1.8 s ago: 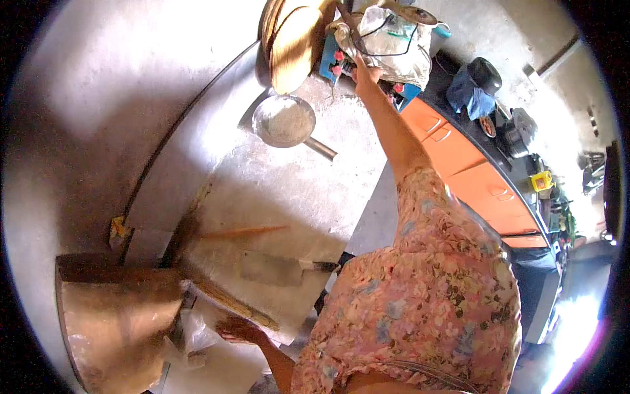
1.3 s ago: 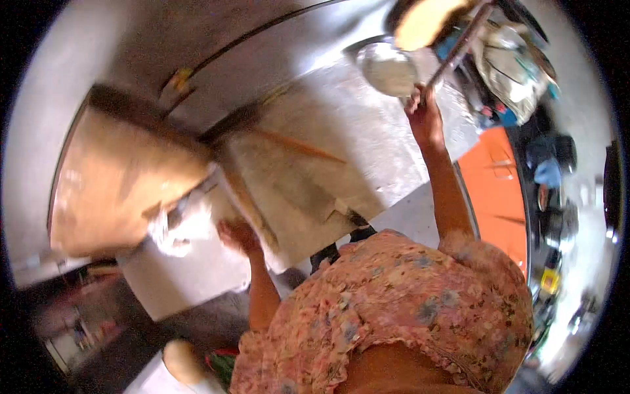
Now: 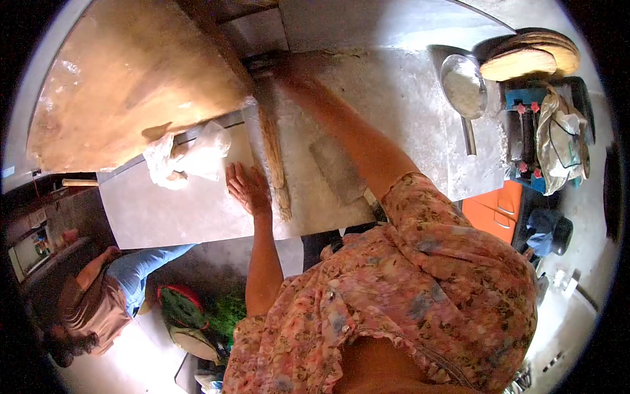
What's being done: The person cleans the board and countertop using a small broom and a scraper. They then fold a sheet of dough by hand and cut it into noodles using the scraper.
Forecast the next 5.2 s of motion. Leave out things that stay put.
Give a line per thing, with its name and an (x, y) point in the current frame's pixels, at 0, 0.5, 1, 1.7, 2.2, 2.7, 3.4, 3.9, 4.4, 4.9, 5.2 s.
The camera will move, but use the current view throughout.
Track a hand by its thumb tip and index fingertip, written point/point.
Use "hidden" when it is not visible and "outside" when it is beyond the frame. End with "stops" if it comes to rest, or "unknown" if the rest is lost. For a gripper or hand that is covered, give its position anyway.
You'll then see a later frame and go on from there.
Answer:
tapered light wooden rolling pin: hidden (342, 104) (261, 65) (276, 61) stops
small straw hand broom: (274, 161) (274, 161) (274, 161) (273, 154) (287, 122) (356, 94) (362, 85) (365, 113) (376, 124) stops
cleaver-shaped metal scraper: (340, 171) (340, 171) (340, 171) (349, 175) (416, 223) (427, 243) (433, 183) (439, 162) (439, 162) (444, 152) (443, 151)
metal ladle with flour: (463, 88) (463, 88) (463, 88) (463, 88) (463, 88) (463, 88) (463, 88) (465, 89) (311, 140) (148, 238) (150, 219)
left hand: (252, 169)/(237, 163) (251, 170)/(236, 164) (253, 171)/(238, 166) (287, 184)/(268, 162) (311, 137)/(300, 117) (367, 111)/(359, 92) (379, 105)/(380, 85) (367, 152)/(368, 132) (364, 190)/(353, 182) (176, 240)/(180, 241) (174, 224)/(180, 225)
right hand: (275, 63)/(280, 55) (373, 130)/(377, 120) (281, 59)/(273, 45) (374, 209)/(381, 199) (411, 260)/(419, 254) (417, 276)/(424, 272) (432, 217)/(439, 211) (474, 138)/(464, 134) (369, 216)/(360, 204) (441, 178)/(454, 172) (447, 184)/(448, 179)

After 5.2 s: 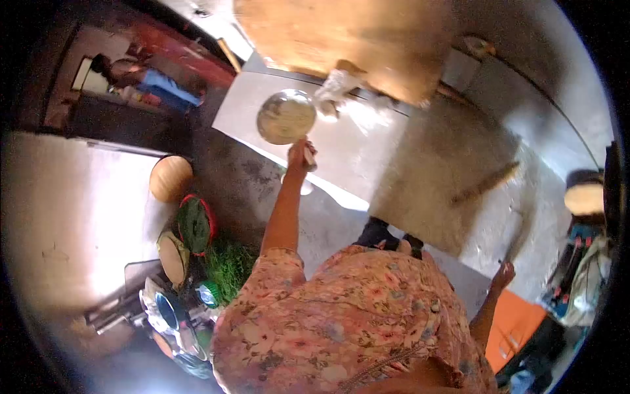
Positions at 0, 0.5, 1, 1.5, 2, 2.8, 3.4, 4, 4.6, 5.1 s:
small straw hand broom: (486, 184) (486, 184) (486, 184) (451, 146) (461, 174) (395, 160) (463, 231) (486, 239) (486, 197) (448, 128)
cleaver-shaped metal scraper: (515, 236) (513, 237) (509, 242) (513, 260) (518, 264) (500, 284) (493, 300) (507, 303) (522, 318) (521, 313)
left hand: (304, 136)/(307, 141) (301, 143)/(305, 145) (429, 167)/(425, 150) (447, 167)/(448, 150) (451, 194)/(457, 178) (391, 197)/(387, 192) (445, 251)/(454, 236) (478, 260)/(481, 250) (485, 215)/(479, 210) (453, 145)/(448, 141)
right hand: (504, 264)/(506, 261) (498, 267)/(507, 264) (500, 270)/(507, 267) (503, 285)/(508, 282) (504, 289)/(508, 286) (484, 307)/(487, 305) (474, 324)/(478, 322) (490, 327)/(494, 324) (508, 338)/(511, 335) (505, 332)/(507, 331)

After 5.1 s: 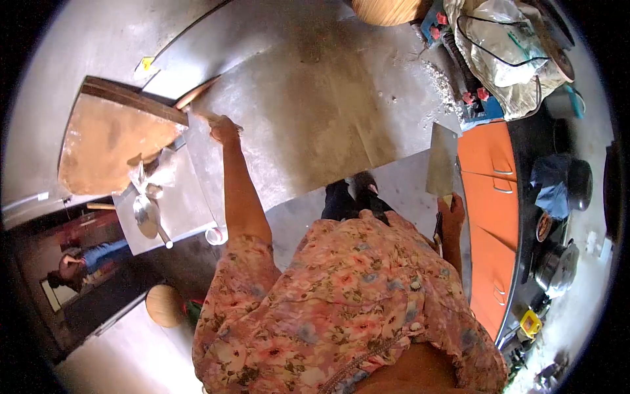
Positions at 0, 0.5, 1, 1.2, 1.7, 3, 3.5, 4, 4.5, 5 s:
small straw hand broom: (210, 118) (272, 79) (299, 65) (312, 54) (333, 44) (365, 47) (365, 47) (380, 34) (404, 27) (417, 25)
cleaver-shaped metal scraper: (442, 164) (437, 161) (435, 172) (434, 181) (435, 191) (434, 187) (431, 193) (434, 198) (435, 203) (435, 204)
small round straw tray: (388, 10) (388, 10) (388, 10) (388, 10) (388, 10) outside outside stops
left hand: (227, 120)/(220, 123) (283, 80)/(280, 81) (306, 79)/(299, 75) (313, 72)/(309, 60) (322, 60)/(323, 46) (380, 5)/(370, 2) (352, 65)/(346, 46) (357, 42)/(364, 29) (383, 31)/(392, 23) (402, 15)/(410, 16)
right hand: (440, 199)/(445, 194) (430, 197)/(437, 192) (422, 207)/(432, 202) (424, 215)/(432, 211) (420, 222)/(428, 219) (421, 219)/(429, 215) (417, 222)/(425, 220) (419, 227)/(426, 225) (420, 231)/(427, 229) (420, 232)/(427, 230)

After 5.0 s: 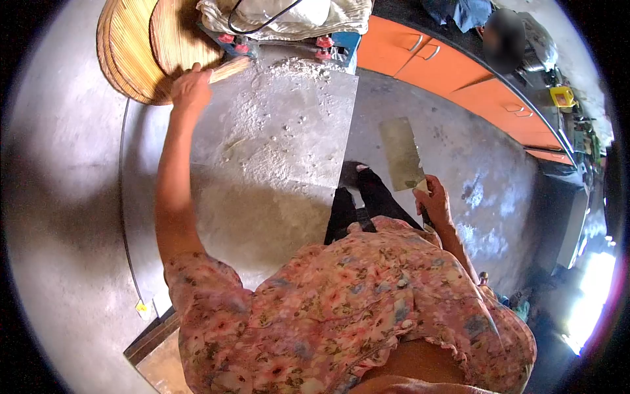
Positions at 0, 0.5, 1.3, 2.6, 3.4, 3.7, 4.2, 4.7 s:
small straw hand broom: (219, 74) (223, 78) (271, 71) (229, 91) (275, 84) (283, 117) (211, 168) (322, 139)
cleaver-shaped metal scraper: (402, 157) (400, 156) (400, 161) (345, 124) (356, 109) (335, 111) (263, 183) (287, 194)
left hand: (202, 83)/(208, 72) (201, 100)/(209, 80) (251, 93)/(258, 73) (211, 123)/(215, 104) (239, 107)/(254, 90) (248, 135)/(257, 121) (238, 199)/(228, 190) (324, 195)/(311, 182)
right hand: (416, 190)/(420, 179) (415, 191)/(418, 180) (414, 196)/(418, 185) (364, 162)/(369, 147) (361, 145)/(368, 135) (342, 143)/(349, 132) (304, 201)/(286, 196) (340, 169)/(335, 146)

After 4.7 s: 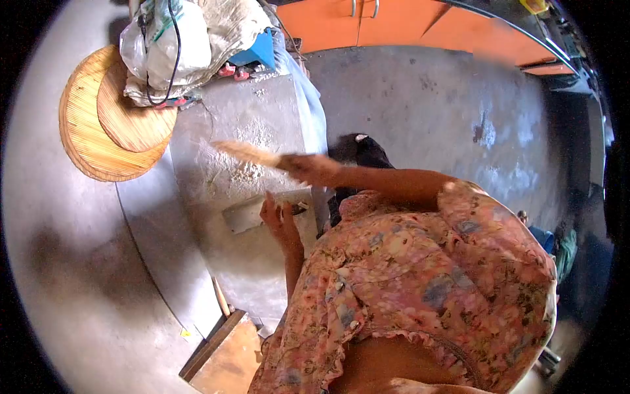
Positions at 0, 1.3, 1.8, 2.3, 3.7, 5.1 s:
small straw hand broom: (261, 157) (300, 59) (293, 76) (284, 83) (252, 127) (242, 114)
cleaver-shaped metal scraper: (252, 214) (252, 215) (250, 216) (252, 214) (246, 251) (311, 285)
left hand: (285, 203)/(272, 195) (287, 205)/(276, 218) (284, 204)/(276, 220) (290, 205)/(277, 219) (275, 256)/(278, 258) (338, 276)/(338, 277)
right hand: (290, 176)/(280, 156) (326, 57)/(312, 56) (325, 71)/(309, 63) (309, 84)/(304, 76) (284, 125)/(272, 117) (265, 114)/(260, 100)

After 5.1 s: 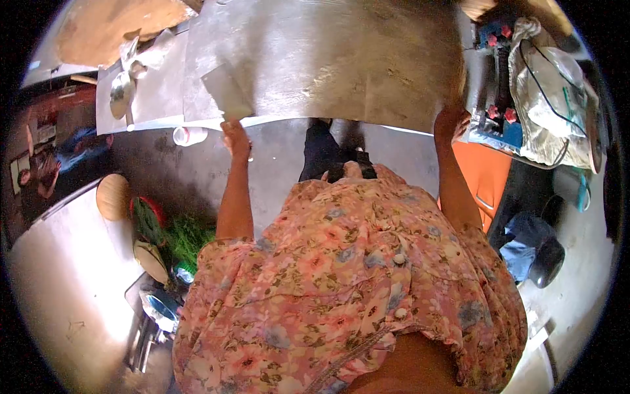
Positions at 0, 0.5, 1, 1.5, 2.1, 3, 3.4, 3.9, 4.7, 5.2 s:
cleaver-shaped metal scraper: (227, 95) (299, 83) (324, 85) (295, 117) (259, 125) (245, 100) (220, 101) (222, 70) (211, 85) (235, 92)
left hand: (236, 126)/(234, 125) (308, 121)/(303, 109) (313, 134)/(317, 111) (264, 161)/(266, 138) (232, 144)/(234, 122) (218, 127)/(215, 107) (199, 125)/(197, 104) (194, 93)/(196, 76) (188, 105)/(187, 87) (203, 109)/(205, 93)
right hand: (446, 106)/(460, 108) (444, 105)/(462, 107) (376, 94)/(371, 87) (288, 133)/(289, 131) (284, 123)/(283, 134) (270, 99)/(274, 109) (244, 95)/(246, 103) (249, 69)/(252, 75) (237, 85)/(240, 93) (262, 97)/(265, 104)

